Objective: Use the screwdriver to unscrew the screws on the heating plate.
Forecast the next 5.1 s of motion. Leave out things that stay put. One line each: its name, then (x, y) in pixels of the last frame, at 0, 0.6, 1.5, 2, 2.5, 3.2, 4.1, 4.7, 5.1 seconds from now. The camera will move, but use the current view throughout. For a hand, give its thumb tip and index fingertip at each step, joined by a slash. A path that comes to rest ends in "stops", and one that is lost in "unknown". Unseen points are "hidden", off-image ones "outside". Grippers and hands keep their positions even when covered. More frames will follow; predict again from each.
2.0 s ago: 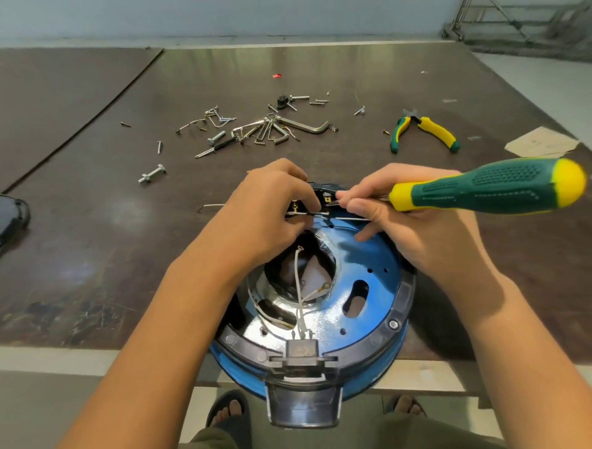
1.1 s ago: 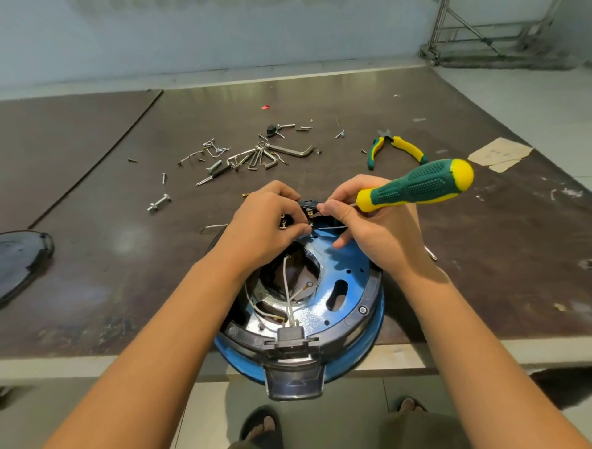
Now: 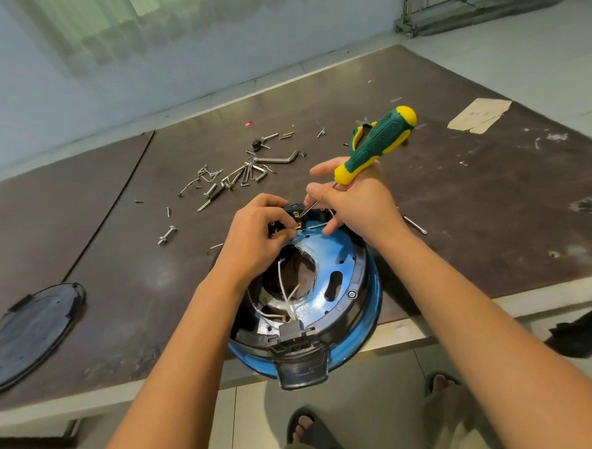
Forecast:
green and yellow screwdriver: (364, 156) (366, 153) (368, 147) (366, 147) (359, 135) (370, 143) (339, 161) (341, 144) (347, 154)
right hand: (310, 186)/(314, 174) (311, 184)/(317, 181) (315, 180)/(320, 186) (313, 184)/(321, 188) (311, 176)/(317, 182) (312, 182)/(321, 184) (288, 201)/(295, 198) (293, 186)/(297, 188) (296, 191)/(300, 189)

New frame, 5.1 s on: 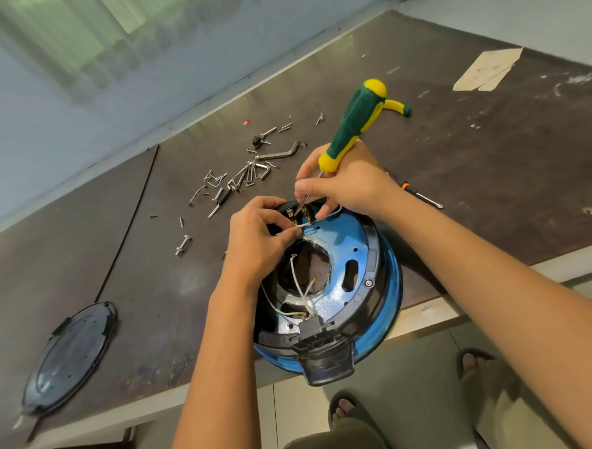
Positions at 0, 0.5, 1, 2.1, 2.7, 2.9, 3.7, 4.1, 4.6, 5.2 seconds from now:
green and yellow screwdriver: (344, 138) (341, 131) (336, 122) (341, 124) (335, 122) (355, 116) (349, 121) (318, 147) (302, 164) (301, 152)
left hand: (300, 229)/(297, 228) (299, 229)/(295, 227) (298, 230)/(296, 226) (298, 230)/(296, 227) (301, 231)/(298, 231) (290, 212)/(288, 214) (275, 208)/(271, 210) (283, 234)/(280, 227) (285, 232)/(283, 233) (276, 237)/(282, 238)
right hand: (297, 185)/(301, 181) (297, 181)/(301, 179) (296, 176)/(300, 175) (299, 175)/(305, 178) (297, 170)/(302, 171) (305, 159)/(310, 160) (294, 182)/(303, 173) (277, 206)/(288, 198) (272, 211)/(285, 207) (264, 209)/(282, 206)

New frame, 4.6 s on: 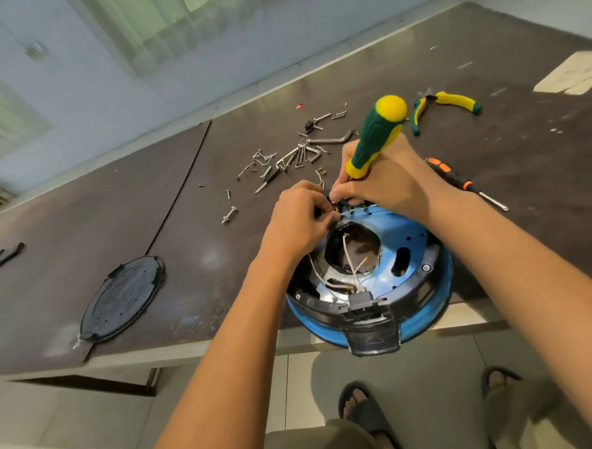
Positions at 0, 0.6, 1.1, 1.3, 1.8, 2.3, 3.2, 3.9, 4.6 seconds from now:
green and yellow screwdriver: (369, 147) (373, 134) (381, 113) (379, 113) (376, 112) (376, 111) (367, 130) (361, 128) (385, 138)
left hand: (337, 214)/(334, 214) (327, 218)/(333, 220) (320, 218)/(333, 217) stops
right hand: (330, 190)/(344, 187) (324, 187)/(343, 186) (336, 165)/(349, 165) (337, 165)/(349, 162) (336, 161)/(350, 158) (336, 158)/(349, 151) (331, 180)/(344, 183) (336, 177)/(343, 179) (340, 183)/(346, 185)

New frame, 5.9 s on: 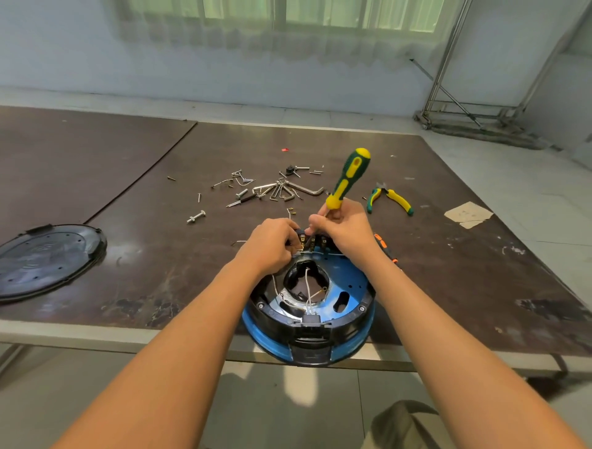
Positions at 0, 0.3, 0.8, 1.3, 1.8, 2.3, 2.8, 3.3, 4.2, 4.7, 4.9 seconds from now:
green and yellow screwdriver: (343, 185) (354, 226) (355, 239) (354, 237) (353, 223) (358, 203) (355, 186) (352, 207) (358, 188) (356, 193) (352, 196)
right hand: (313, 221)/(319, 220) (316, 239)/(319, 237) (313, 242)/(321, 243) (314, 238)/(324, 245) (313, 234)/(324, 240) (314, 225)/(325, 227) (316, 220)/(322, 222) (310, 230)/(321, 232) (316, 221)/(327, 219) (313, 223)/(323, 225) (309, 224)/(320, 225)

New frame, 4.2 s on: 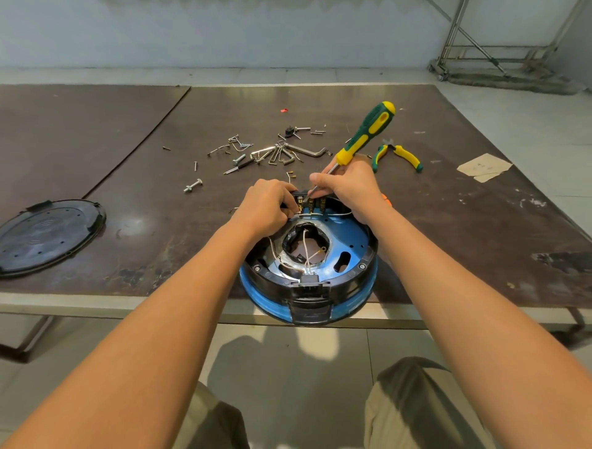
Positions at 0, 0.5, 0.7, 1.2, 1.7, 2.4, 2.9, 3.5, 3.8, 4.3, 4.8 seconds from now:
green and yellow screwdriver: (358, 141) (356, 146) (351, 151) (342, 165) (358, 143) (354, 135) (339, 176) (355, 138) (355, 135) (359, 142) (364, 189)
right hand: (314, 181)/(326, 178) (310, 183)/(321, 184) (306, 184)/(318, 184) (302, 190)/(318, 196) (309, 185)/(323, 184) (310, 184)/(319, 181) (302, 200)/(319, 195) (306, 188)/(322, 184) (307, 187)/(323, 182) (307, 189)/(321, 187) (310, 211)/(315, 203)

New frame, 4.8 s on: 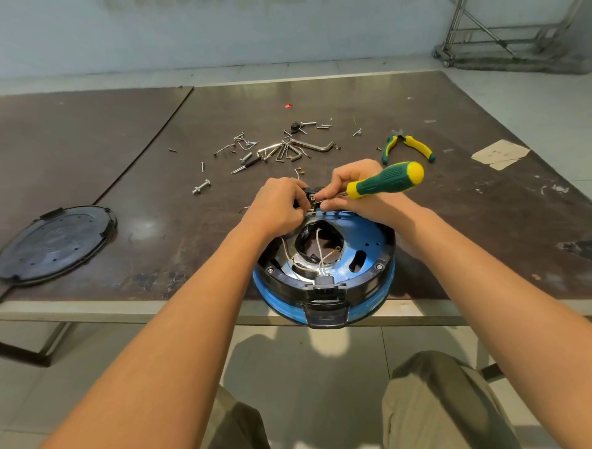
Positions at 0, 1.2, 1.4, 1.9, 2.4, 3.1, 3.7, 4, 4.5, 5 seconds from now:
green and yellow screwdriver: (377, 182) (381, 160) (384, 158) (380, 151) (376, 140) (373, 133) (383, 150) (391, 171) (390, 186) (397, 211)
left hand: (298, 208)/(311, 210) (301, 213)/(311, 214) (303, 213)/(311, 214) (302, 213)/(311, 212) (301, 214)/(311, 211) (299, 213)/(311, 211) (301, 212)/(311, 214) (316, 209)/(310, 197) (311, 203)/(307, 205) (312, 210)/(310, 210)
right hand: (322, 207)/(327, 200) (325, 193)/(336, 197) (327, 193)/(341, 196) (325, 193)/(337, 191) (326, 189)/(337, 184) (323, 187)/(334, 179) (326, 190)/(339, 191) (323, 191)/(333, 199) (353, 179)/(344, 186) (366, 199)/(358, 203)

